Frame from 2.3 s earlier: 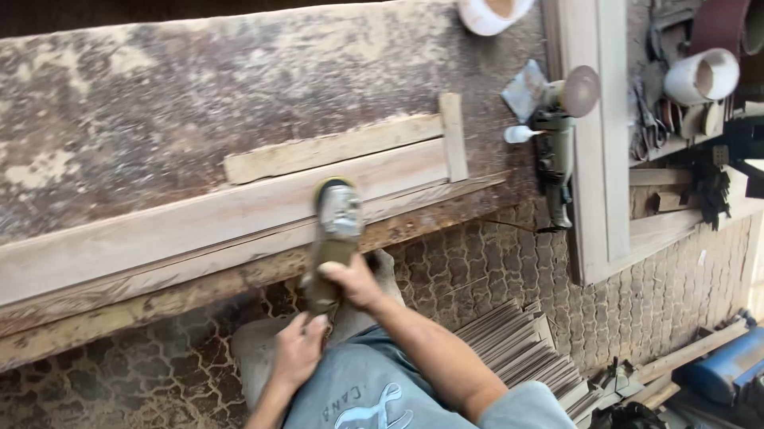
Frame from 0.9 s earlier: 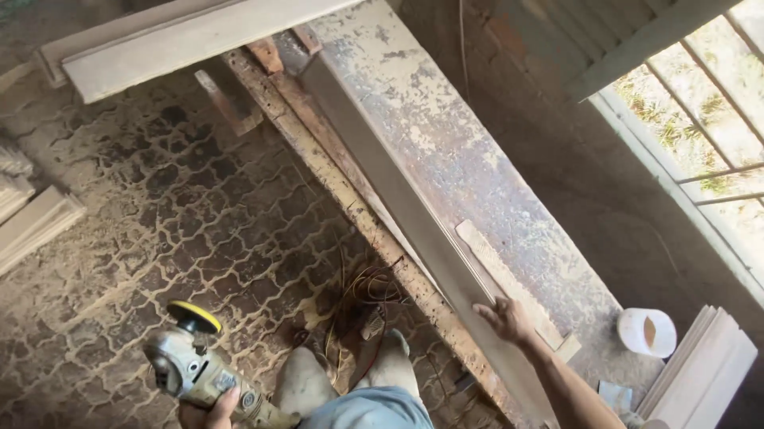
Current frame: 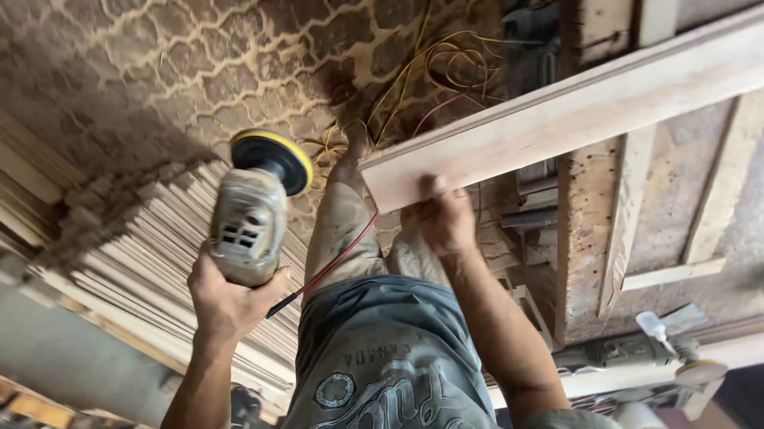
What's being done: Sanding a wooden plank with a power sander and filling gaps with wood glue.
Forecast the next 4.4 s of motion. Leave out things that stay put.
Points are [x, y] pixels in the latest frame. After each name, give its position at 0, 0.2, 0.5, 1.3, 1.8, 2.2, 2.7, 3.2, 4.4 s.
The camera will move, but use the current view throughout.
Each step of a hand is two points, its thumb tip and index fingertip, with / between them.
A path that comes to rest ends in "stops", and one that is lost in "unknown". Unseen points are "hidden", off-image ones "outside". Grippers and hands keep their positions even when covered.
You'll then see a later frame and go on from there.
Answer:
power sander with yellow-rimmed disc: [252, 217] [285, 231] [305, 234] [308, 238] [308, 239] [306, 238] [311, 243] [286, 257] [101, 371]
pale sanded wooden plank: [573, 113] [525, 126] [484, 111] [470, 108] [470, 112] [470, 107] [481, 119] [662, 102] [746, 48]
left hand: [283, 268]/[244, 238] [305, 274]/[264, 252] [313, 274]/[281, 254] [316, 276]/[286, 259] [318, 275]/[287, 259] [316, 273]/[285, 257] [319, 275]/[291, 256] [310, 306]/[270, 286] [179, 398]/[128, 370]
right hand: [437, 176]/[435, 181] [413, 189]/[408, 192] [390, 177]/[386, 182] [384, 176]/[381, 184] [383, 179]/[381, 186] [383, 176]/[380, 183] [394, 183]/[389, 188] [459, 215]/[450, 212] [726, 126]/[763, 27]

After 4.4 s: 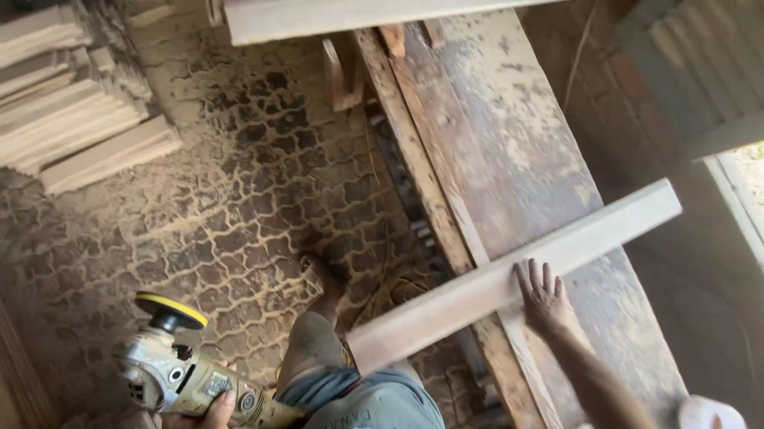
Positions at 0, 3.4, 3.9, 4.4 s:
power sander with yellow-rimmed disc: [189, 377] hidden hidden [550, 347]
right hand: [523, 309]/[515, 268] [515, 363]/[523, 366] outside outside

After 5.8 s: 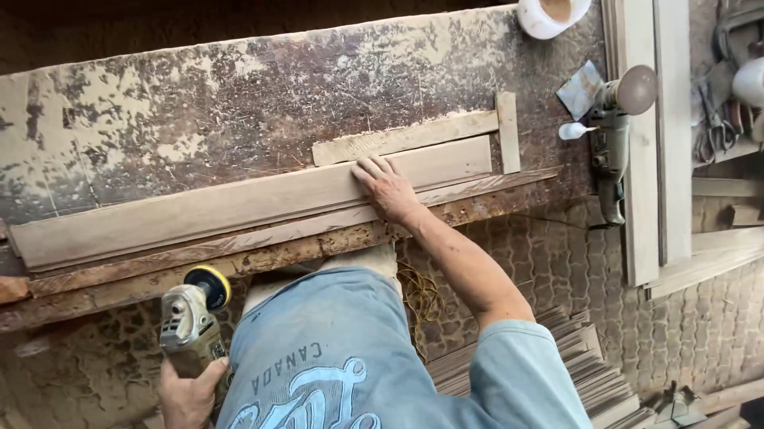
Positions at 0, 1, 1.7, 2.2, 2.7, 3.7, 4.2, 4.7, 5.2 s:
power sander with yellow-rimmed disc: [192, 327] [153, 229] hidden hidden hidden hidden hidden hidden hidden
pale wooden plank with edge flaw: [257, 203] [292, 205] stops
small white glue bottle: [572, 131] [572, 131] [572, 131] [525, 159] [470, 220] [433, 222] [385, 192] [385, 153] hidden
left hand: [221, 362]/[196, 354] [181, 251]/[161, 245] [203, 221]/[189, 237] [499, 205]/[480, 189] [476, 216]/[463, 212] [444, 217]/[430, 216] [393, 188]/[388, 194] [373, 166]/[371, 176] [374, 165]/[370, 175]
right hand: [375, 186]/[353, 166] [268, 253]/[272, 219] [524, 192]/[543, 188] [514, 168]/[519, 151] [581, 22]/[576, 21] [423, 155]/[422, 153] [412, 141]/[419, 136] [411, 143]/[421, 143] [407, 150]/[417, 150]

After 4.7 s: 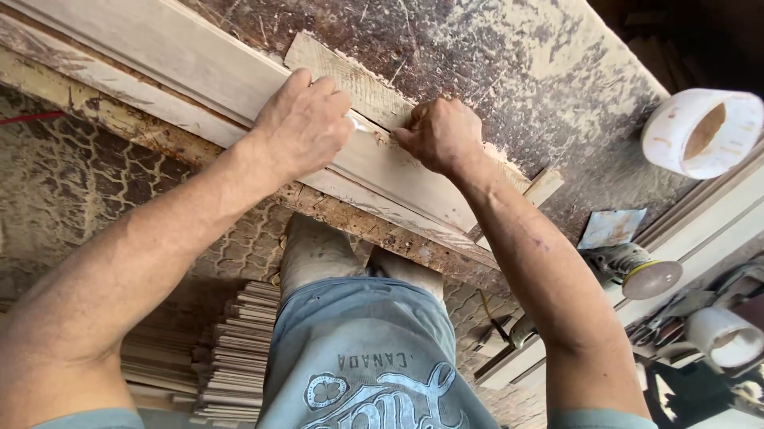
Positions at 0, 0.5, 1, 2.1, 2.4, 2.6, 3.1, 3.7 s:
small white glue bottle: [352, 123] hidden hidden [293, 128] [289, 118] [281, 119] [292, 124] [300, 79]
blue-grey piece of sandpaper: [611, 228] [611, 228] [611, 228] [611, 228] [611, 228] [611, 228] [605, 240] [654, 192]
left hand: [329, 121]/[315, 134] [331, 123]/[313, 132] [334, 117]/[317, 124] [303, 132]/[296, 121] [301, 122]/[284, 103] [299, 124]/[276, 100] [297, 117]/[290, 105] [336, 234]/[332, 230]
right hand: [401, 130]/[412, 139] [391, 131]/[403, 140] [397, 130]/[406, 142] [406, 142]/[418, 145] [361, 200]/[370, 157] [364, 215]/[404, 166] [581, 234]/[583, 256] [627, 207]/[652, 193]

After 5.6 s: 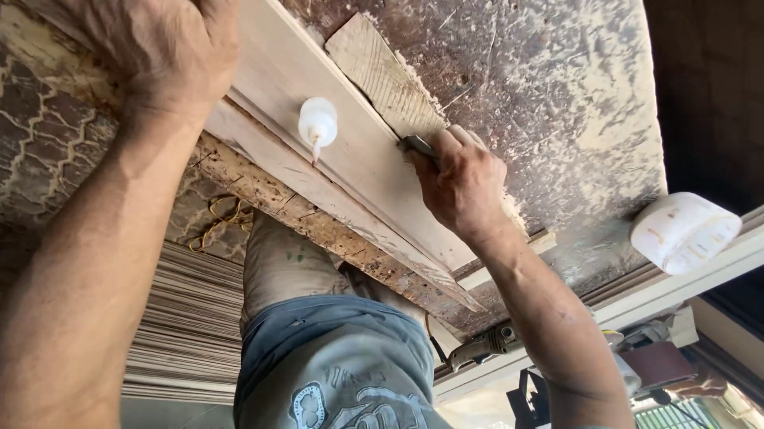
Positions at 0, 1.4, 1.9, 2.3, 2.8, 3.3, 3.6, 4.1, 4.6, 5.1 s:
small white glue bottle: [318, 122] [318, 122] [318, 122] [318, 122] [318, 122] [349, 236] [368, 230] [379, 231] [393, 236] [375, 216]
blue-grey piece of sandpaper: [418, 147] [415, 154] [421, 173] [422, 175] [442, 225] [475, 248] [501, 255] [504, 252] stops
right hand: [410, 155]/[430, 157] [404, 157]/[413, 160] [406, 182]/[432, 185] [414, 179]/[418, 170] [431, 224]/[438, 220] [453, 246]/[476, 259] [497, 259]/[505, 249] [499, 255]/[518, 240] stops

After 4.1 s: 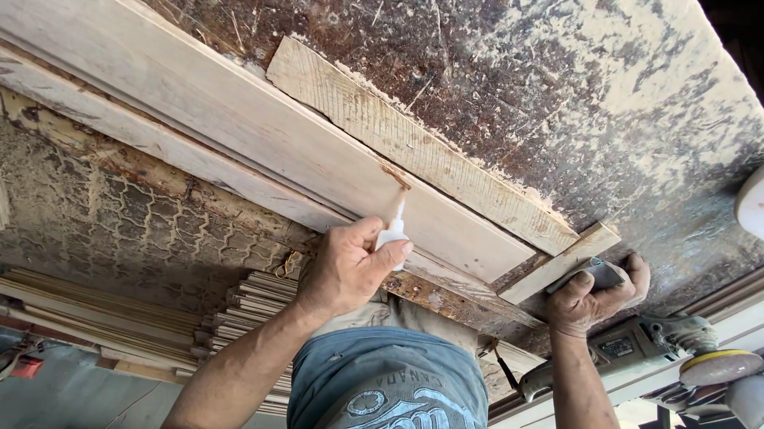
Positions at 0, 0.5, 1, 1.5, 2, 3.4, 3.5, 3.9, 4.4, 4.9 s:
small white glue bottle: [392, 244] [413, 251] [383, 226] [375, 222] [409, 248] [491, 312] [531, 306] [605, 300] stops
blue-grey piece of sandpaper: [593, 275] [595, 274] [600, 271] [599, 269] [596, 271] [646, 288] stops
left hand: [404, 251]/[392, 262] [429, 260]/[405, 274] [396, 228]/[373, 249] [387, 226]/[383, 220] [425, 251]/[421, 255] [439, 367]/[424, 369] [399, 341]/[386, 347] outside unknown
right hand: [586, 279]/[623, 259] [588, 279]/[625, 256] [591, 274]/[618, 258] [589, 274]/[617, 257] [588, 275]/[609, 261] [476, 320]/[490, 313] [520, 306]/[552, 311] [560, 321]/[590, 346] outside outside

